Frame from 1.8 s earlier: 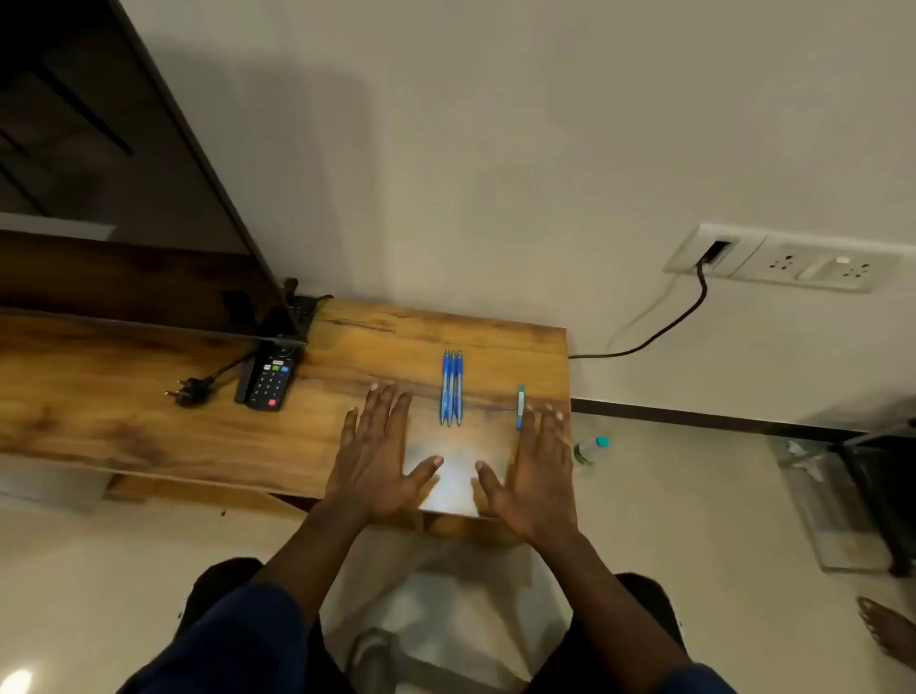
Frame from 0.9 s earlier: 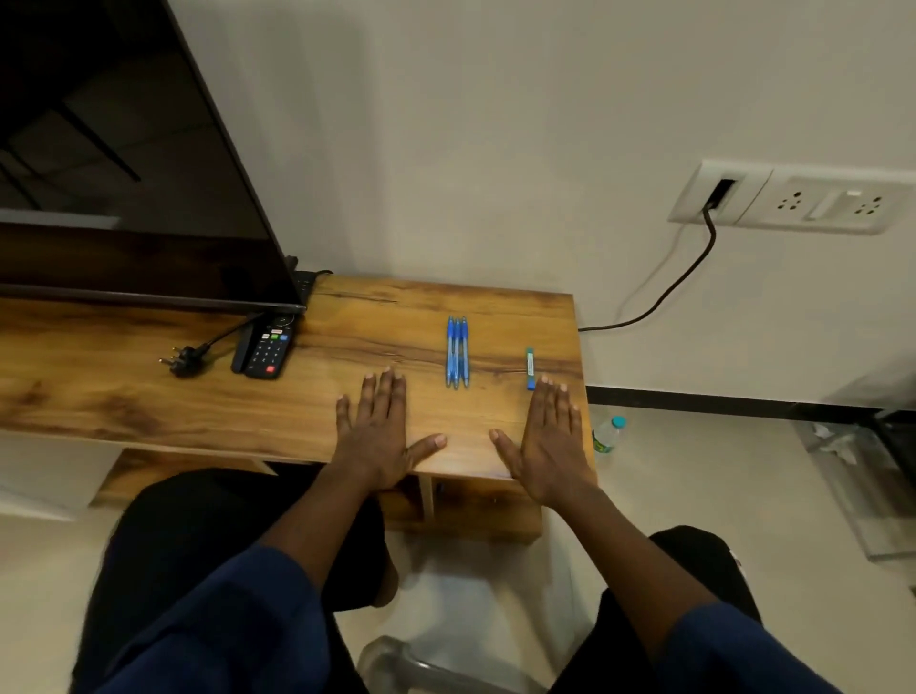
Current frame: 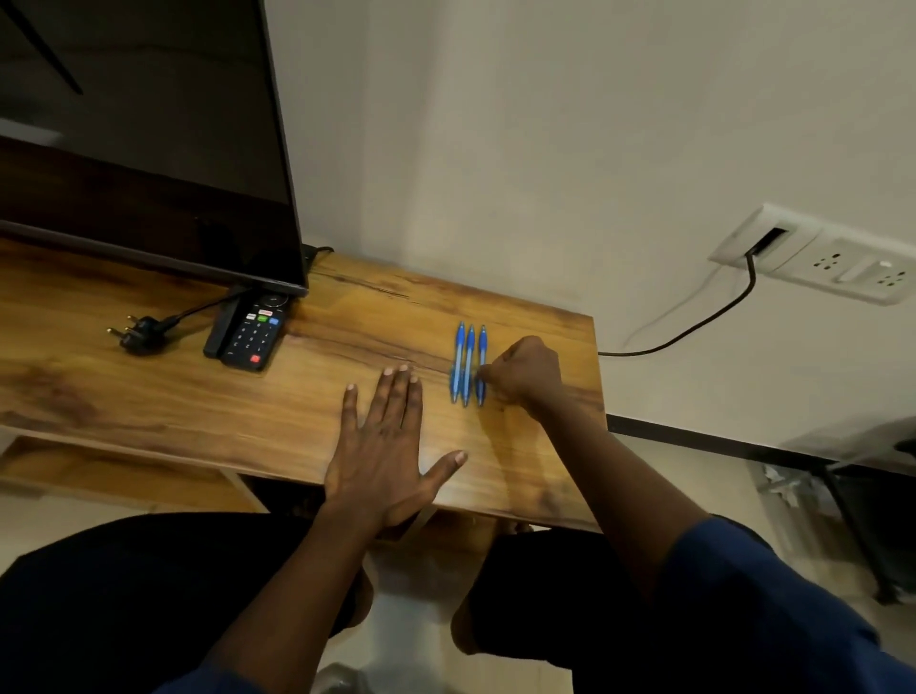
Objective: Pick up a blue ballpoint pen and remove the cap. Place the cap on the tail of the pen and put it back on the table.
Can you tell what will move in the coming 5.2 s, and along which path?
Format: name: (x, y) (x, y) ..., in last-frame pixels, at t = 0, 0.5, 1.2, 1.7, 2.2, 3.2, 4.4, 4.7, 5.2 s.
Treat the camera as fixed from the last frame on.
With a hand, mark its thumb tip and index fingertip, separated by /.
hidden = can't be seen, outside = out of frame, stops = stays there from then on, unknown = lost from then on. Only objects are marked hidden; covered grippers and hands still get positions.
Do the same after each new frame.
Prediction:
blue pen-style mechanical pencil: (482, 365) (497, 364) (599, 359) (593, 322) (599, 323) (610, 352) (572, 356) (574, 359) (580, 352)
left hand: (464, 447)/(413, 371) (465, 446)/(413, 370) (553, 365)/(541, 330) (532, 335)/(533, 323) (519, 324)/(525, 319) (473, 418)/(473, 408) (505, 359)/(507, 353) (505, 362)/(510, 357) (474, 387)/(478, 381)
right hand: (472, 369)/(492, 371) (483, 369)/(494, 376) (577, 357)/(572, 356) (571, 325)/(568, 318) (567, 320)/(570, 315) (577, 346)/(577, 347) (546, 349)/(533, 350) (547, 354)/(538, 355) (553, 353)/(542, 357)

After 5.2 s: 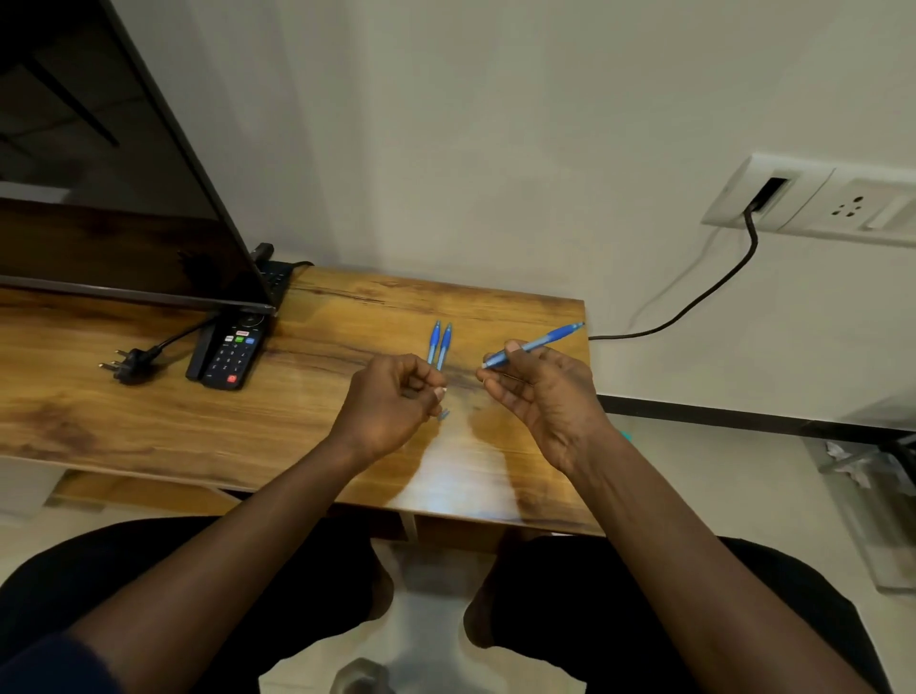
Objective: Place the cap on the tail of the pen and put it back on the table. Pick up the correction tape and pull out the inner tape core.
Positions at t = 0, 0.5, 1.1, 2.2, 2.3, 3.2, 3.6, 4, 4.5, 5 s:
blue pen-style mechanical pencil: (534, 345) (514, 352) (501, 352) (488, 393) stops
slim teal lead refill case: hidden hidden hidden (535, 381) (536, 380) (514, 361) (518, 337) (517, 345) (508, 348) (491, 346)
tiny white pencil eraser: (442, 391) (423, 423) hidden hidden hidden hidden hidden hidden hidden hidden
small square blue refill case cap: hidden hidden hidden hidden hidden hidden (556, 337) (549, 345) (527, 333) (537, 377)
left hand: (438, 389)/(441, 382) (422, 420)/(425, 416) (418, 412)/(420, 395) (495, 395)/(486, 400) (495, 397)/(485, 402) (492, 351)/(494, 350) (490, 335)/(492, 335) (490, 344)/(492, 344) (496, 356)/(499, 353) (480, 355)/(482, 352)
right hand: (506, 348)/(499, 353) (496, 359)/(492, 360) (490, 365)/(498, 350) (521, 389)/(542, 380) (528, 390)/(545, 380) (521, 376)/(522, 366) (546, 333)/(524, 328) (560, 339)/(525, 339) (530, 331)/(515, 334) (536, 355)/(527, 356)

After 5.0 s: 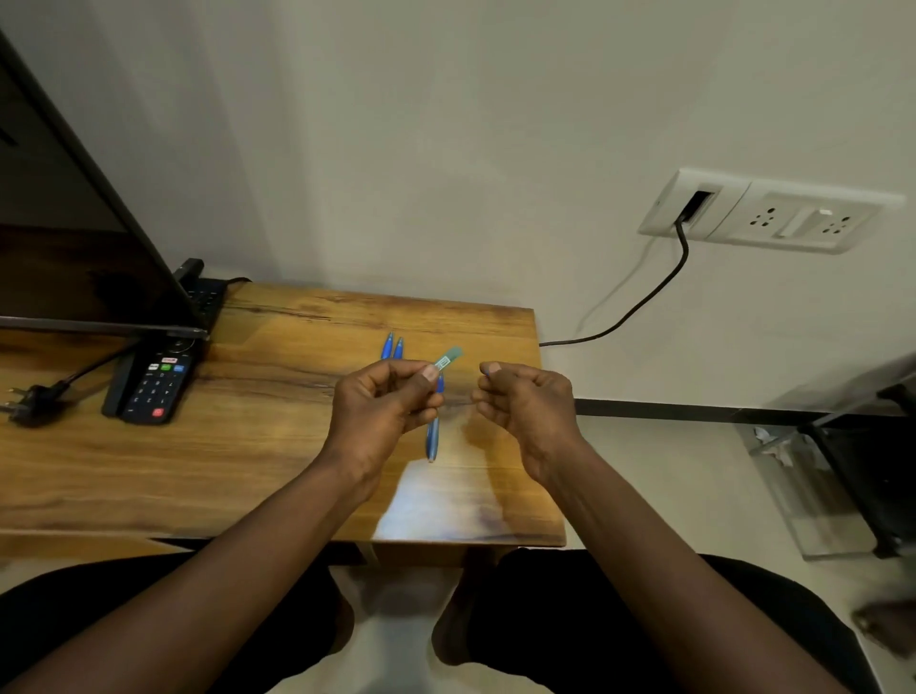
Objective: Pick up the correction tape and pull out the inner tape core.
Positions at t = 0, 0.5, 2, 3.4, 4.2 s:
slim teal lead refill case: (442, 363) (454, 376) (429, 389) (434, 383) (434, 380)
small square blue refill case cap: (490, 392) (500, 424) hidden hidden hidden
right hand: (489, 370)/(480, 370) (500, 427)/(498, 417) (468, 394)/(449, 389) (467, 372)/(464, 370) (474, 351)/(465, 364)

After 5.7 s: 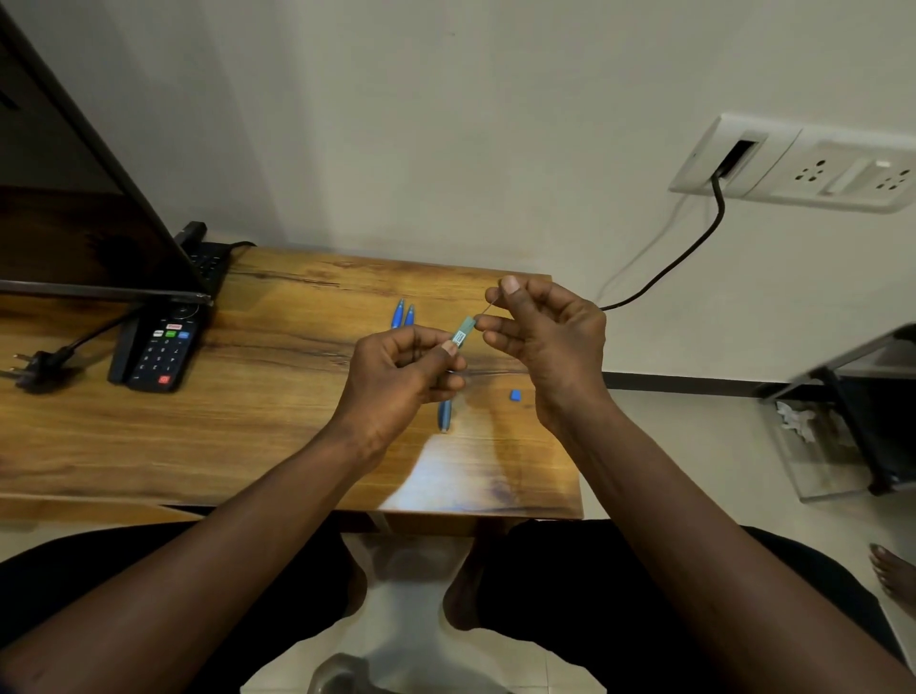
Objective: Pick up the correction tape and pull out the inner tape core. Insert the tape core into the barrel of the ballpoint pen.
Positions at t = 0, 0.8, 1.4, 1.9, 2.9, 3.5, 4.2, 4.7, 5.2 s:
blue pen-style mechanical pencil: (447, 406) (447, 406) (447, 406) (447, 406) (447, 406) (447, 406) (447, 406) (447, 406) (444, 376)
slim teal lead refill case: (459, 336) (457, 339) hidden hidden (500, 396) (502, 429) stops
thin pencil lead: (484, 309) (479, 305) (462, 316) (494, 312) (550, 303) (541, 325) (473, 317) (457, 325) (441, 332)
left hand: (447, 348)/(455, 343) (446, 348)/(457, 325) (447, 337)/(453, 340) (453, 345)/(455, 345) (506, 366)/(501, 361) (498, 379)/(499, 379) (472, 328)/(464, 329) (409, 328)/(404, 319) (393, 334)/(392, 323)
right hand: (510, 284)/(499, 292) (490, 286)/(490, 283) (470, 291)/(477, 284) (528, 258)/(531, 259) (580, 283)/(579, 285) (565, 305)/(566, 304) (479, 307)/(485, 305) (442, 316)/(447, 326) (426, 387)/(453, 347)

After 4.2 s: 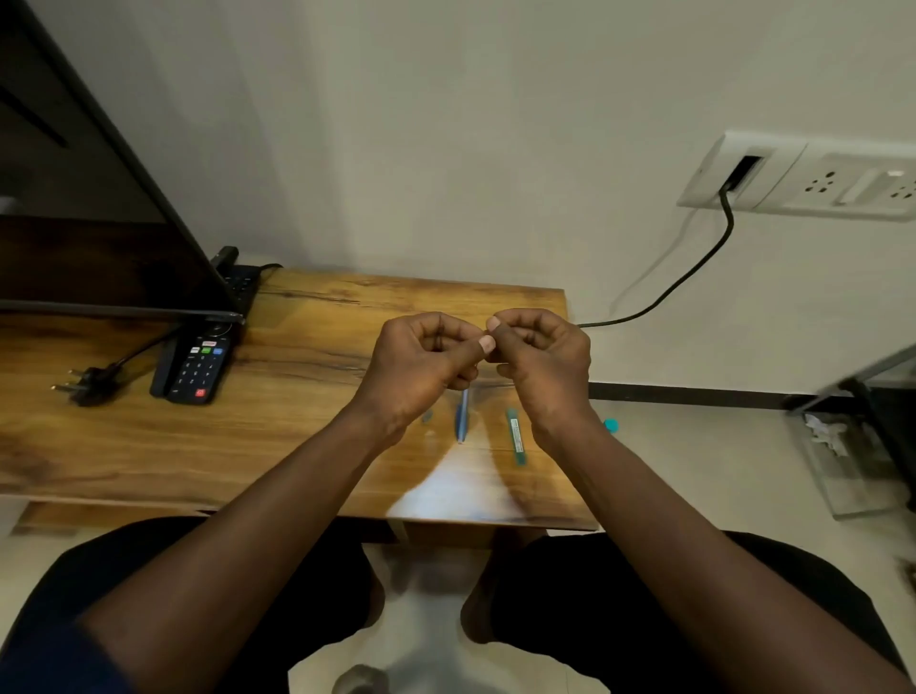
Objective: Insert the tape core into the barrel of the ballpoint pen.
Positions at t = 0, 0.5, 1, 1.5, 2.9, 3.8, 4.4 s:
blue pen-style mechanical pencil: (464, 402) (464, 402) (460, 389) (471, 335) (506, 294) (505, 296) (477, 311)
thin pencil lead: (487, 332) (471, 340) (456, 347) (441, 354) (474, 312) hidden hidden
left hand: (486, 343)/(479, 344) (426, 343)/(421, 335) (411, 349)/(411, 339) (426, 345)/(429, 335) (465, 322)/(473, 312) (460, 324)/(469, 316) (465, 300)/(462, 284)
right hand: (493, 323)/(498, 321) (458, 331)/(463, 341) (442, 399)/(469, 361) (468, 333)/(467, 337) (498, 285)/(492, 292) (495, 285)/(495, 294) (475, 297)/(496, 307)

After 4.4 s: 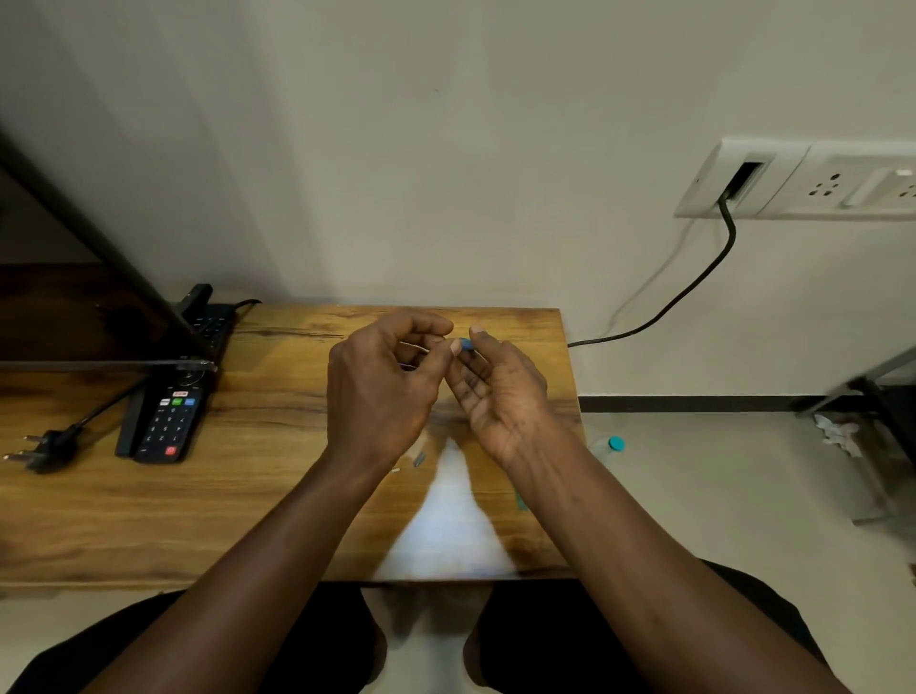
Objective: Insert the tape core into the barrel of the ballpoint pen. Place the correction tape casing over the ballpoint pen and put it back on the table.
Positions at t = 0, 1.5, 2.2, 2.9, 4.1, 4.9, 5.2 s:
blue pen-style mechanical pencil: (467, 345) (464, 398) (478, 443) (456, 480) stops
slim teal lead refill case: (521, 501) (521, 501) (520, 481) (574, 457) (546, 436) (537, 422) (534, 442)
small square blue refill case cap: hidden hidden (530, 443) (534, 441) (523, 407) (527, 384) (528, 408)
left hand: (450, 339)/(447, 322) (470, 434)/(453, 422) (476, 453)/(455, 448) (531, 438)/(542, 427) (506, 396)/(515, 398) (495, 388)/(500, 365) (483, 408)/(485, 392)
right hand: (463, 331)/(487, 337) (462, 386)/(461, 401) (493, 470)/(536, 452) (565, 462)/(575, 455) (536, 420)/(532, 412) (534, 403)/(534, 397) (530, 423)/(535, 422)

